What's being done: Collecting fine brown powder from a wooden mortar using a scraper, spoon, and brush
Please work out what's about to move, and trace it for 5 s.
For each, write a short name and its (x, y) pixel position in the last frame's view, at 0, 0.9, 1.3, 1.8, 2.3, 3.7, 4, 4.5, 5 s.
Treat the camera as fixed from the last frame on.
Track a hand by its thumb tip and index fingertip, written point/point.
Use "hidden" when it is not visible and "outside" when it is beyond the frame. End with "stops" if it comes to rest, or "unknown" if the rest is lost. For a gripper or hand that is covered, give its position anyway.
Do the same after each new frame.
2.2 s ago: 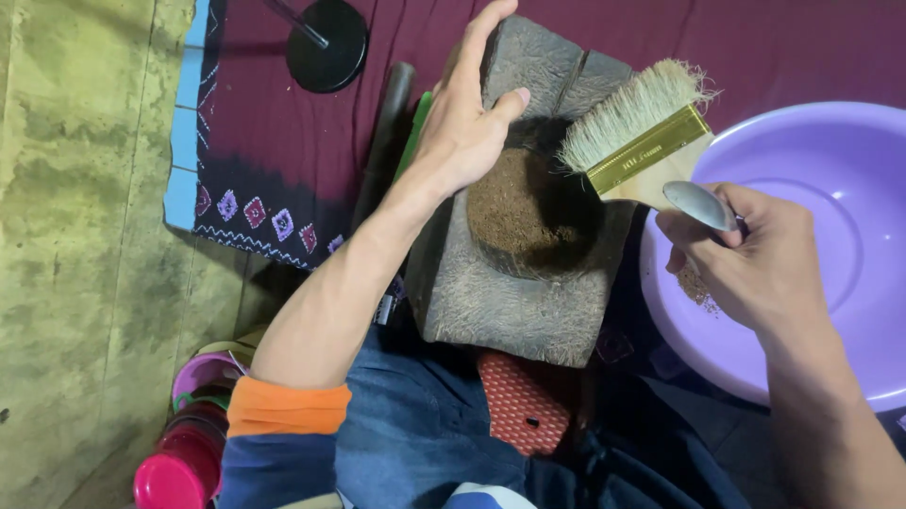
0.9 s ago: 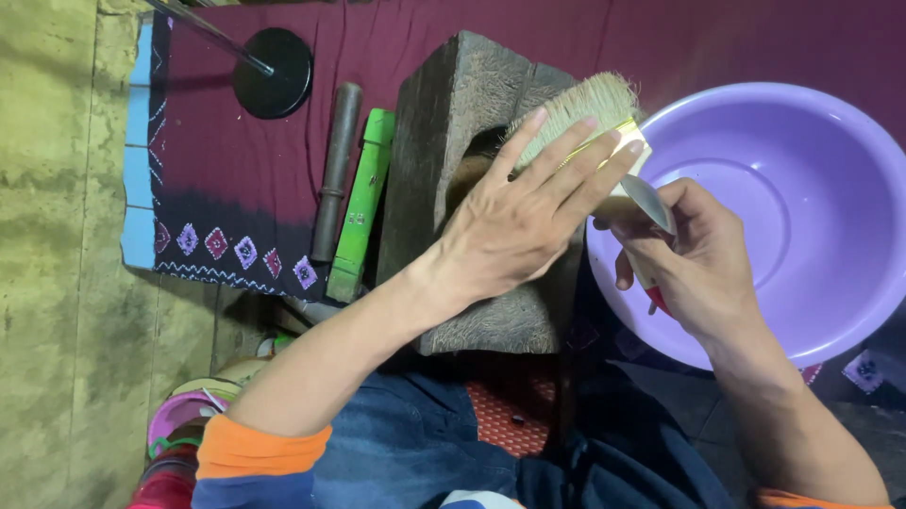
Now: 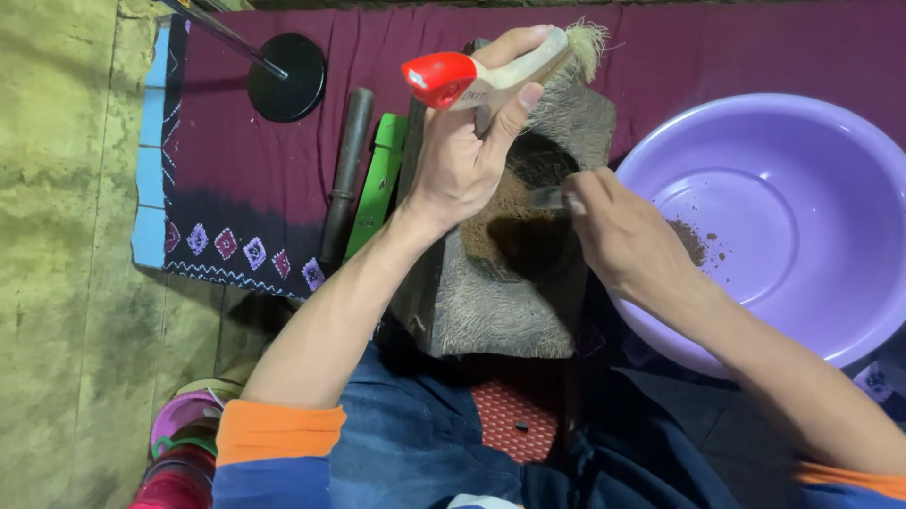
wide wooden brush with red-tipped handle: (512, 73) (500, 77) (500, 72) (498, 74) (504, 73) (501, 76) (492, 72) (490, 74) (506, 81)
metal spoon: (578, 202) (573, 203) (563, 204) (568, 205) (575, 204) (553, 246) (549, 205) (545, 210) (545, 223)
left hand: (532, 91)/(540, 41) (524, 92)/(530, 41) (524, 87)/(530, 36) (522, 89)/(527, 41) (525, 90)/(529, 43) (519, 93)/(523, 49) (519, 86)/(521, 44) (517, 86)/(518, 40) (526, 94)/(527, 47)
right hand: (574, 208)/(570, 201) (538, 196)/(524, 180) (528, 188)/(514, 171) (536, 187)/(529, 175) (545, 190)/(532, 171) (543, 250)/(519, 236) (525, 188)/(537, 188) (535, 218)/(534, 205) (539, 229)/(534, 221)

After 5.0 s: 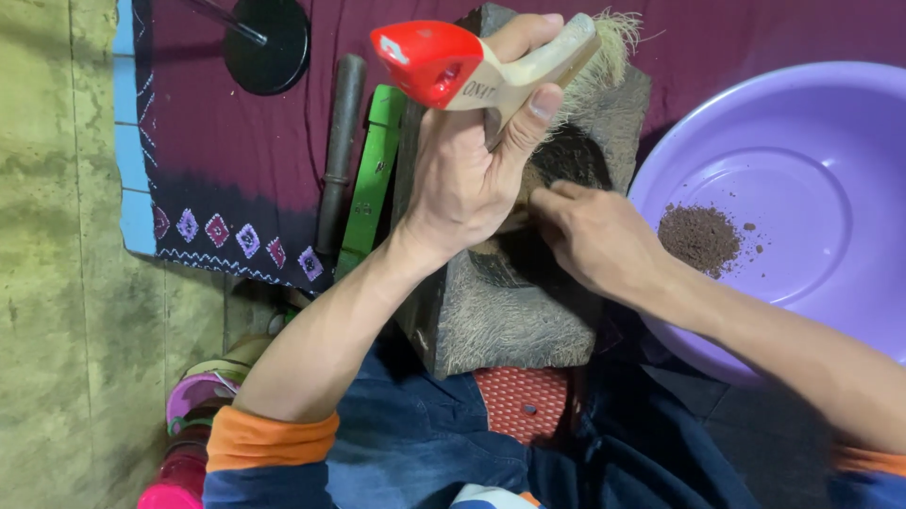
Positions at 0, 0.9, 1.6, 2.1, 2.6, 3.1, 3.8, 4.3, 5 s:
wide wooden brush with red-tipped handle: (517, 78) (533, 83) (535, 81) (533, 83) (533, 87) (540, 86) (539, 85) (547, 83) (549, 90)
metal spoon: (559, 223) (561, 231) (540, 257) (536, 253) (556, 237) (595, 223) (625, 236) (661, 174) (789, 220)
left hand: (543, 99)/(545, 30) (554, 111)/(551, 47) (557, 108)/(556, 49) (556, 107)/(554, 44) (559, 108)/(556, 55) (561, 110)/(560, 55) (561, 114)/(562, 55) (562, 116)/(563, 51) (568, 113)/(566, 65)
right hand: (552, 229)/(546, 221) (533, 232)/(508, 205) (545, 261)/(516, 239) (541, 260)/(505, 245) (536, 240)/(501, 214) (552, 212)/(517, 186) (583, 228)/(578, 222) (668, 185)/(643, 170) (759, 196)/(758, 210)

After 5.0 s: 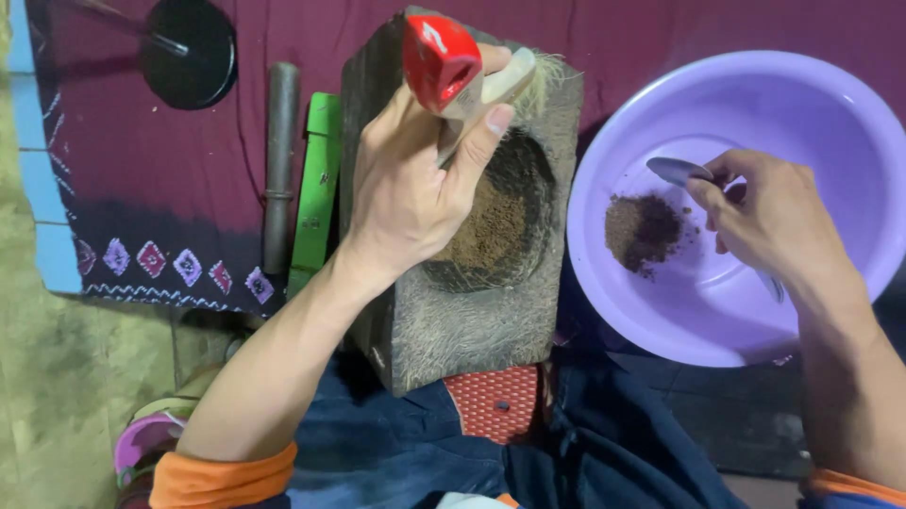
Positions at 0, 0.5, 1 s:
wide wooden brush with red-tipped handle: (478, 96) (498, 109) (537, 160)
metal spoon: (722, 205) (755, 214) (742, 228)
left hand: (500, 119)/(494, 70) (519, 126)/(511, 83) (531, 152)/(549, 119)
right hand: (694, 184)/(694, 197) (741, 195)/(739, 202) (694, 188)/(723, 159)

